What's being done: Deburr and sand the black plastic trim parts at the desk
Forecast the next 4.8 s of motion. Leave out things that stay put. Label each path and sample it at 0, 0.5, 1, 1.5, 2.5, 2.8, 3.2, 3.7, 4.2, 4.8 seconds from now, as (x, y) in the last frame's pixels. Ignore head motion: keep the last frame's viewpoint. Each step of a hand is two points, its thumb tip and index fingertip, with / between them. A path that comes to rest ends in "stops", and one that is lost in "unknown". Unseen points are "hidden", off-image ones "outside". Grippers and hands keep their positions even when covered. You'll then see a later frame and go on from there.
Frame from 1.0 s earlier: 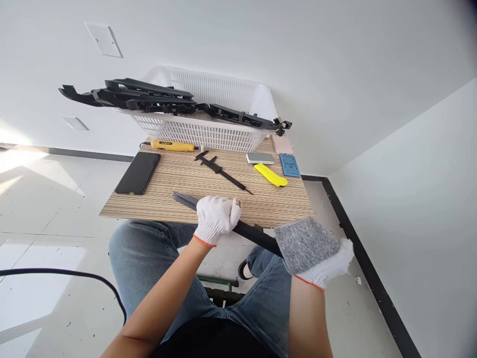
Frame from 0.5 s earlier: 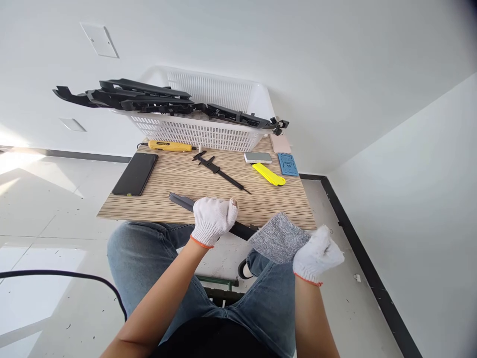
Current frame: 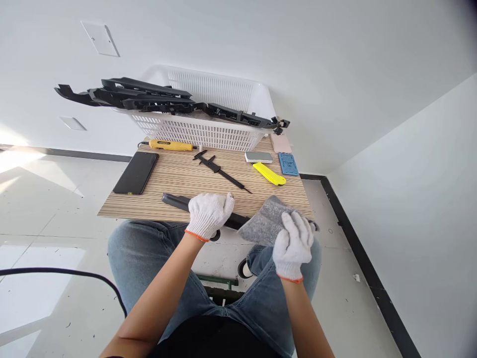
long black plastic trim part: (237, 221) (224, 224) (234, 219) (225, 217) (245, 208) (241, 206) (225, 205) (237, 208) stops
gray cloth: (266, 223) (240, 202) (264, 222) (239, 208) (285, 214) (278, 207) (245, 202) (233, 203) (236, 204) (230, 204)
left hand: (229, 194)/(220, 210) (228, 192)/(219, 206) (229, 194)/(216, 207) (230, 193)/(217, 207) (221, 206)/(216, 195) (218, 206)/(208, 198) (214, 201)/(209, 204) (201, 189)/(197, 201) (196, 189)/(204, 187) (193, 185)/(193, 194)
right hand: (275, 233)/(275, 218) (233, 220)/(232, 207) (267, 231)/(269, 220) (237, 217)/(239, 209) (297, 223)/(290, 208) (290, 217)/(289, 194) (249, 212)/(246, 196) (237, 206)/(238, 198) (236, 204)/(240, 197) (233, 207)/(239, 195)

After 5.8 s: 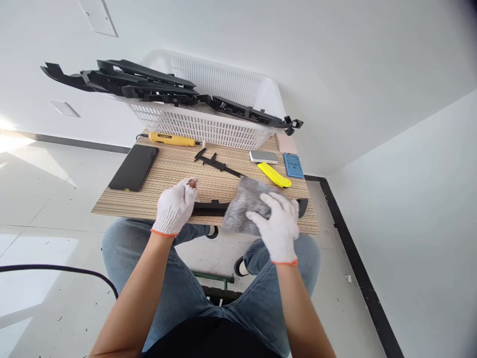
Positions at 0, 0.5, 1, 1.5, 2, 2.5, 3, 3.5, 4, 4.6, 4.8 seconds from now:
long black plastic trim part: (224, 209) (263, 209) (226, 210) (261, 209) (223, 209) (242, 206) (228, 208) (245, 201) (221, 208) (237, 207) (222, 208)
gray cloth: (247, 206) (209, 206) (247, 206) (211, 205) (243, 206) (197, 208) (247, 206) (199, 205) (243, 203) (219, 205) (242, 202)
left hand: (191, 181)/(196, 191) (192, 182)/(196, 194) (191, 181)/(194, 198) (190, 181)/(193, 195) (187, 181)/(191, 196) (186, 181)/(191, 192) (179, 177)/(185, 196) (180, 179)/(185, 187) (181, 178)/(190, 186) stops
right hand: (248, 208)/(258, 197) (215, 208)/(217, 200) (248, 209)/(251, 197) (215, 208)/(215, 200) (244, 207)/(242, 198) (194, 212)/(190, 209) (249, 205)/(249, 199) (195, 207)/(194, 200) (241, 202)/(247, 195) (222, 208)/(223, 197) (243, 203)/(246, 195)

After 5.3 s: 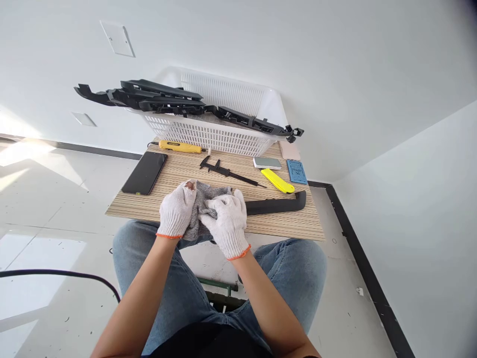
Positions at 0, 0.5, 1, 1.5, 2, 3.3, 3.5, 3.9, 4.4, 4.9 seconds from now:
long black plastic trim part: (250, 207) (228, 211) (253, 203) (237, 209) (259, 205) (240, 207) (240, 207) (245, 216) (205, 202) (239, 213)
gray cloth: (203, 207) (249, 205) (207, 207) (261, 202) (209, 208) (201, 199) (201, 201) (198, 202) (242, 207) (203, 193)
left hand: (188, 185)/(192, 188) (188, 183)/(196, 191) (187, 183)/(192, 190) (188, 182)/(195, 196) (185, 183)/(191, 192) (198, 214)/(197, 203) (190, 212)/(193, 209) (180, 216)/(191, 210) (255, 227)/(257, 203) (216, 205)/(214, 189)
right hand: (198, 210)/(203, 204) (250, 204)/(257, 197) (203, 208)/(209, 201) (261, 202)/(268, 196) (206, 210)/(215, 201) (264, 201)/(264, 196) (270, 201)/(270, 197) (299, 198)/(299, 200) (274, 198)/(280, 219) (278, 201)/(285, 221)

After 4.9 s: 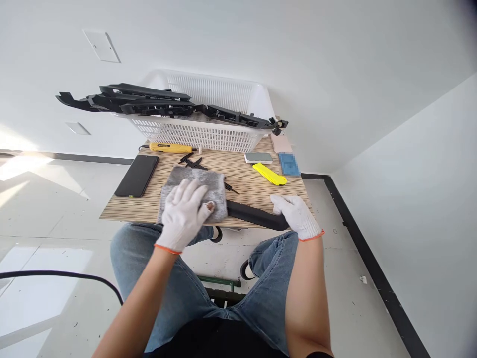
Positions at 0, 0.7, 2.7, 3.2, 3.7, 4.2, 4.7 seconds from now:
long black plastic trim part: (233, 210) (231, 204) (236, 202) (238, 202) (242, 209) (225, 210) (242, 204)
gray cloth: (195, 192) (175, 194) hidden (195, 201) (215, 199) (262, 198) (206, 196)
left hand: (209, 203)/(207, 188) (169, 199)/(169, 194) unknown
right hand: (269, 195)/(278, 215) (303, 182)/(294, 191) (315, 183)/(311, 188) (314, 183)/(311, 188) (308, 182)/(307, 187) (304, 184)/(302, 185) (303, 183)/(298, 186)

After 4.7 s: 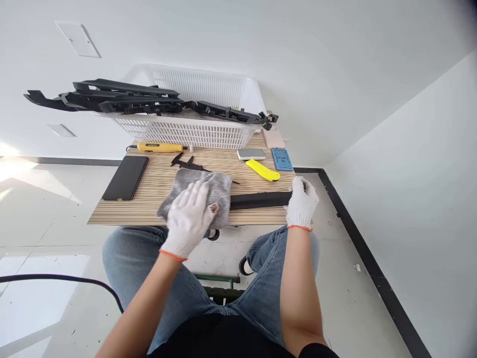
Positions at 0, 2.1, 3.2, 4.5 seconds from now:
long black plastic trim part: (237, 202) (205, 205) (169, 193) hidden
gray cloth: (200, 195) (283, 188) (262, 180) (262, 180)
black caliper: (194, 165) (194, 165) (194, 165) (220, 185)
left hand: (212, 204)/(207, 185) (166, 198)/(173, 197) unknown
right hand: (296, 178)/(291, 181) (300, 184)/(291, 184) (187, 259)/(198, 218) (223, 207)/(229, 190)

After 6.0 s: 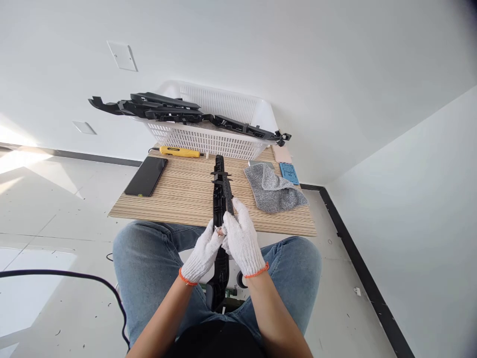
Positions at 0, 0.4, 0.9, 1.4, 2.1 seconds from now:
right hand: (225, 214)/(227, 201) (222, 200)/(227, 204) (223, 200)/(227, 205) (221, 198)/(228, 205) (231, 206)/(234, 195)

